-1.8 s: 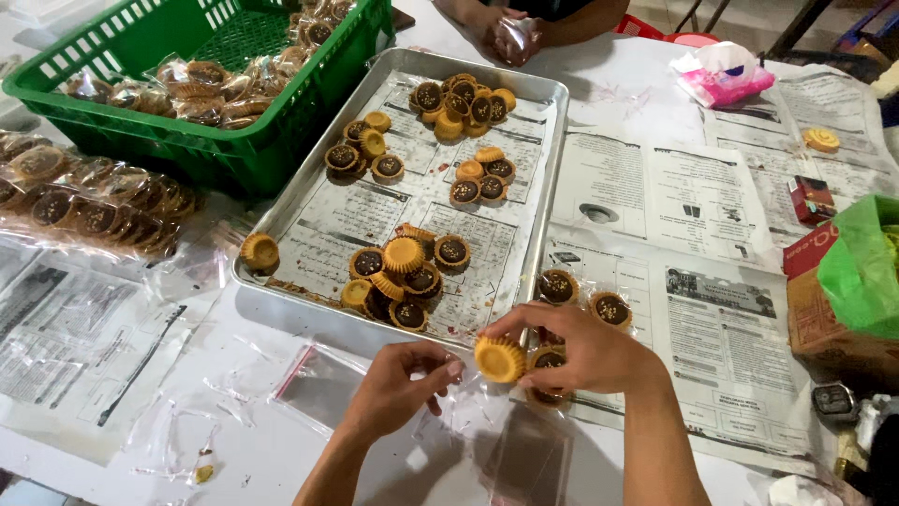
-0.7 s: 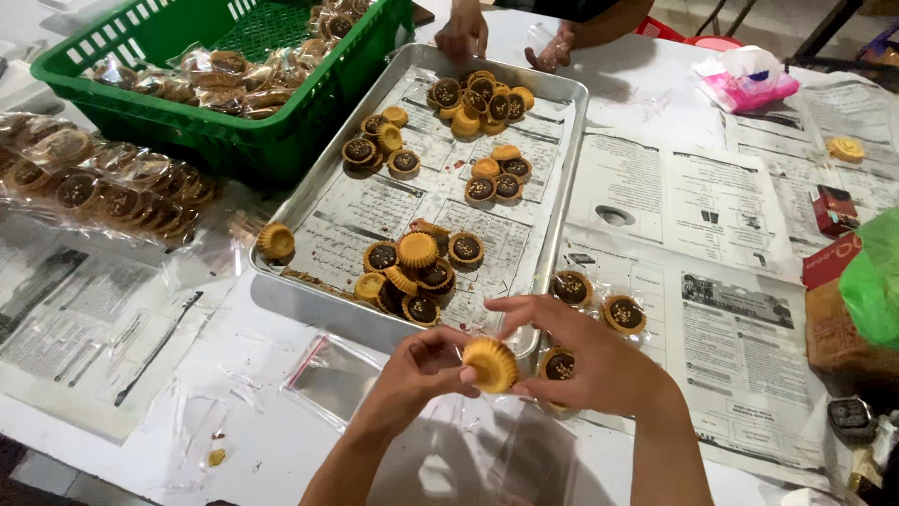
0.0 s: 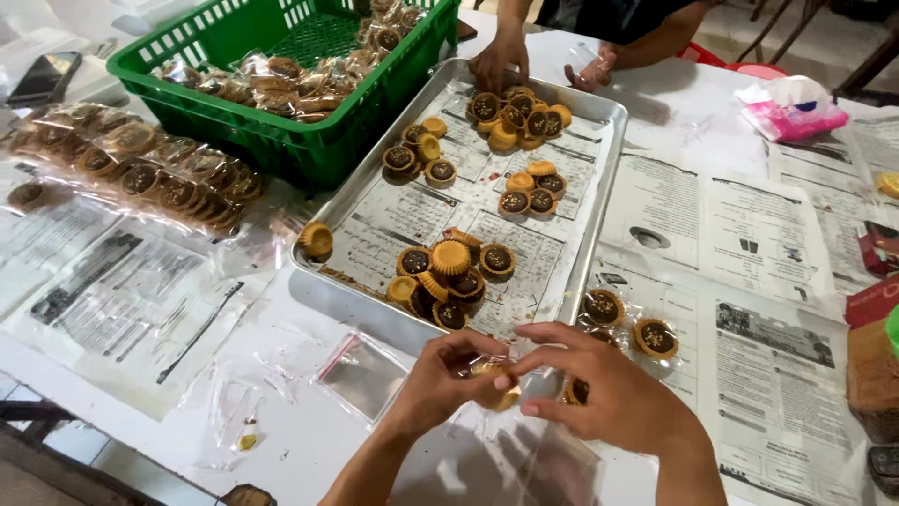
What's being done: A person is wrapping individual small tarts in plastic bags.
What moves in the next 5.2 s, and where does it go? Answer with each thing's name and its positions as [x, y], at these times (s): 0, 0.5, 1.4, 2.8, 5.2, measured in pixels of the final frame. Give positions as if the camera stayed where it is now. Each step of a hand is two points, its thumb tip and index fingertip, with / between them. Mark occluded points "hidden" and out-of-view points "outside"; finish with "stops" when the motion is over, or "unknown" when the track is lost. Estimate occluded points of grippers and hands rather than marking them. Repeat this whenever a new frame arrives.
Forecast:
small chocolate tart: [496, 387] [505, 389] [466, 394] outside outside
clear plastic bag: [506, 387] [510, 388] [472, 394] outside outside
left hand: [508, 379]/[502, 358] [508, 372]/[488, 371] [466, 371]/[451, 378] outside/[388, 497] outside
right hand: [521, 408]/[504, 381] [527, 384]/[530, 383] [472, 419]/[459, 371] outside/[435, 486] unknown

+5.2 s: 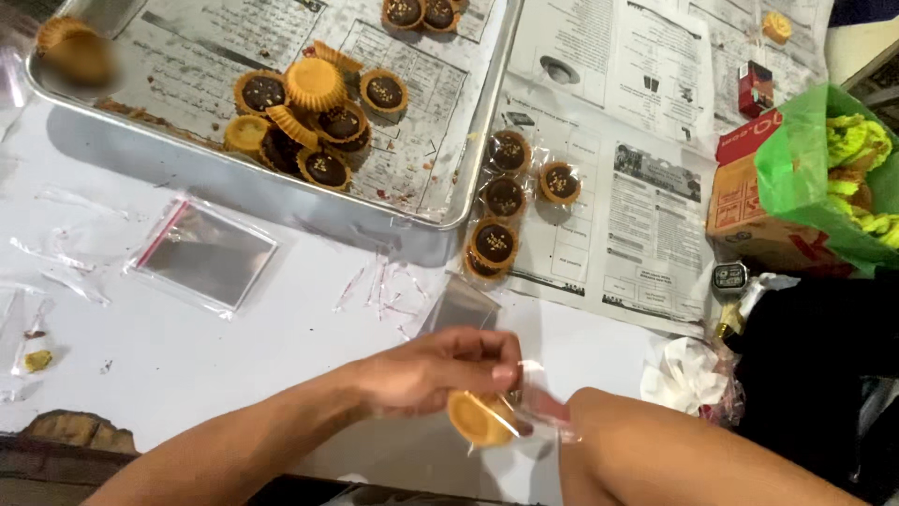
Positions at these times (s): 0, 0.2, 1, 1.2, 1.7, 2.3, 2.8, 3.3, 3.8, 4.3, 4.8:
small chocolate tart: [479, 417] [456, 373] [439, 283] [439, 284] [435, 274] [436, 283] [436, 291] stops
clear plastic bag: [500, 413] [467, 367] [445, 279] [442, 274] [435, 265] [437, 273] [436, 286] stops
left hand: [514, 382]/[507, 389] [498, 333]/[488, 331] [432, 257]/[422, 257] [428, 254]/[413, 250] [414, 237]/[404, 237] [424, 248]/[421, 238] [431, 259]/[430, 253] [435, 262]/[431, 258] [440, 267]/[439, 257] stops

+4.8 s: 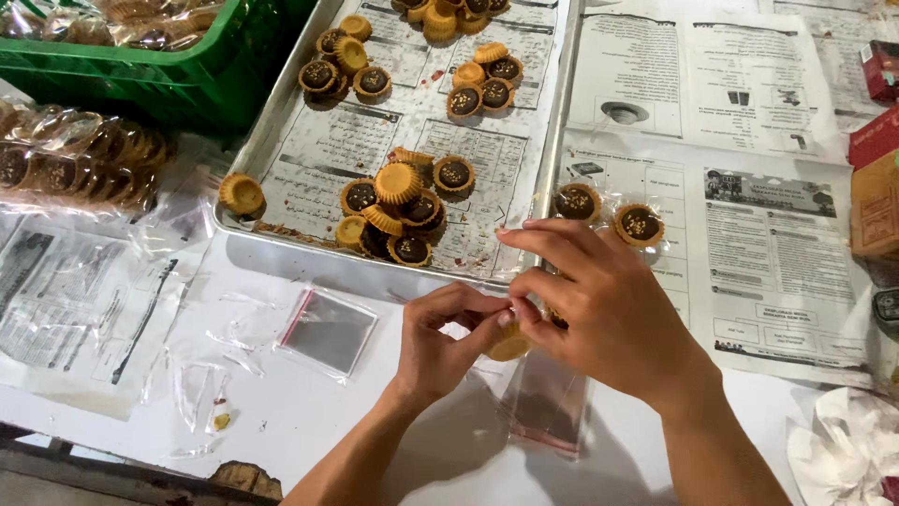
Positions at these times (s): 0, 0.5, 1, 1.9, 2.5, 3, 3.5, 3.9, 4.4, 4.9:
small chocolate tart: [506, 340] [500, 339] [486, 330] [439, 281] [419, 267] [424, 270] stops
clear plastic bag: [506, 337] [500, 333] [486, 324] [442, 280] [420, 265] [425, 267] stops
thin adhesive backing strip: hidden [524, 300] [537, 293] [540, 285] [465, 364] [463, 357] [461, 352] [454, 346] [458, 345] hidden
left hand: [510, 315]/[511, 311] [491, 308]/[490, 305] [463, 292]/[466, 289] [402, 251]/[406, 245] [383, 240]/[380, 232] [387, 240]/[384, 231] stops
right hand: [516, 293]/[527, 298] [540, 296]/[549, 299] [584, 286]/[596, 297] [578, 316]/[591, 315] [479, 370]/[476, 362] [480, 356]/[464, 352] [473, 350]/[477, 348] [471, 356]/[472, 337] [478, 353]/[465, 328] [457, 356]/[434, 314]

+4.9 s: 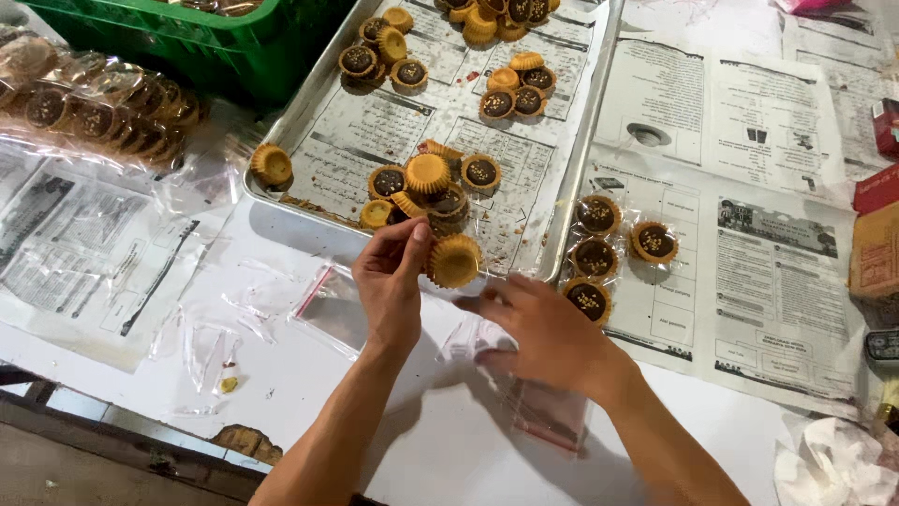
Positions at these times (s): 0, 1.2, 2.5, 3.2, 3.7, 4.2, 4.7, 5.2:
small chocolate tart: [454, 261] [493, 304] [504, 330] [508, 348] [495, 323] [495, 327] [510, 290] [592, 263]
clear plastic bag: [455, 259] [493, 300] [504, 326] [508, 345] [496, 323] [496, 327] [512, 291] [587, 263]
left hand: [423, 227]/[421, 220] [486, 273]/[477, 263] [470, 295]/[467, 281] [453, 327]/[478, 326] [490, 310]/[471, 306] [470, 314]/[464, 303] [509, 304]/[500, 284] [550, 325]/[550, 296]
right hand: [473, 346]/[455, 303] [515, 288]/[517, 276] [535, 293]/[532, 281] [545, 308]/[541, 317] [506, 307]/[523, 298] [524, 306]/[525, 301] [558, 288]/[548, 279] [622, 253]/[620, 241]

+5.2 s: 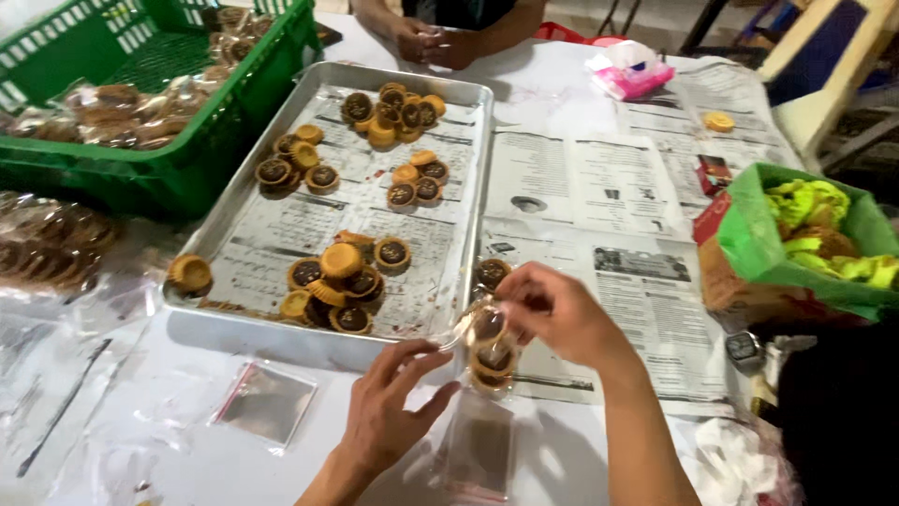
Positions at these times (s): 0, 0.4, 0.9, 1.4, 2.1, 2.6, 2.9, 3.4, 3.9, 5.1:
small chocolate tart: [482, 320] [553, 317] [535, 335] [533, 333] stops
clear plastic bag: [478, 320] [553, 317] [535, 337] [534, 335] [534, 332] stops
clear plastic bag: [478, 447] [478, 447] [478, 447] [478, 447] [478, 447] [480, 441] [454, 401] [434, 400] [422, 390] [409, 381]
left hand: [455, 381]/[448, 355] [444, 384]/[447, 382] [436, 381]/[441, 379] [436, 380]/[440, 377] [463, 431]/[466, 421] [465, 426]/[461, 423] [437, 384]/[452, 386] [441, 395]/[436, 391] [427, 373]/[427, 382] [415, 357]/[402, 383]
right hand: [501, 308]/[500, 298] [575, 312]/[567, 305] [557, 325]/[546, 327] [543, 348]/[554, 331] [535, 330]/[548, 323] [500, 389]/[491, 372] [462, 394]/[465, 389] [439, 406]/[443, 389] [442, 373]/[449, 382] [422, 363]/[452, 379]

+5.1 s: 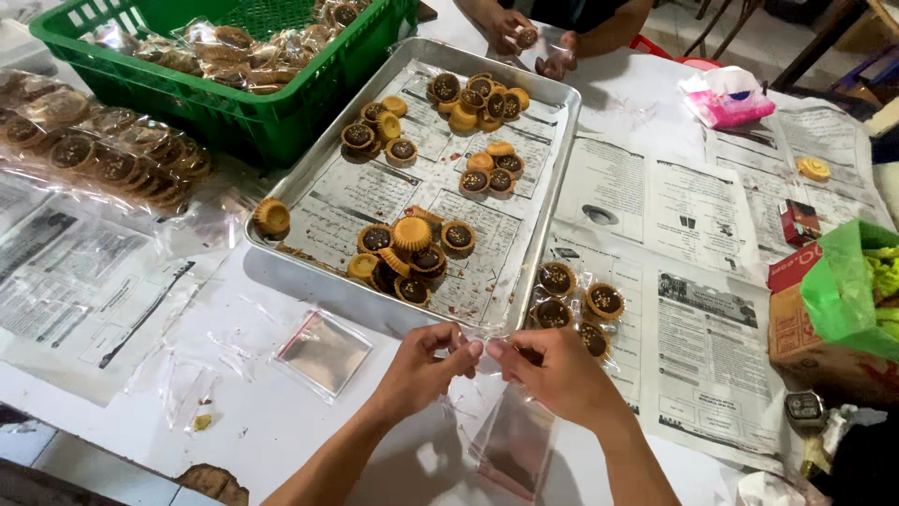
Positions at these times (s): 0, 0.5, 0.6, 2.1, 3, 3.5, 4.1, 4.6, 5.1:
clear plastic bag: [485, 363] [480, 365] [482, 361] [484, 332] [452, 268] [434, 241] [440, 256] [459, 269] [481, 295]
small chocolate tart: [458, 236] [458, 236] [458, 236] [458, 236] [458, 236] [458, 236] [464, 244] [489, 306] [493, 330]
left hand: [479, 341]/[461, 364] [483, 352]/[463, 363] [478, 345]/[469, 361] [477, 344]/[471, 333] [458, 331]/[449, 320] [434, 311]/[428, 311] [432, 311]/[423, 311] [450, 328]/[441, 330] [461, 345]/[453, 341]
right hand: [488, 349]/[513, 371] [485, 363]/[494, 360] [485, 369]/[493, 367] [481, 353]/[465, 347] [470, 338]/[448, 333] [467, 316]/[460, 302] [464, 263]/[455, 219] [490, 341]/[480, 286] [503, 366]/[480, 307]

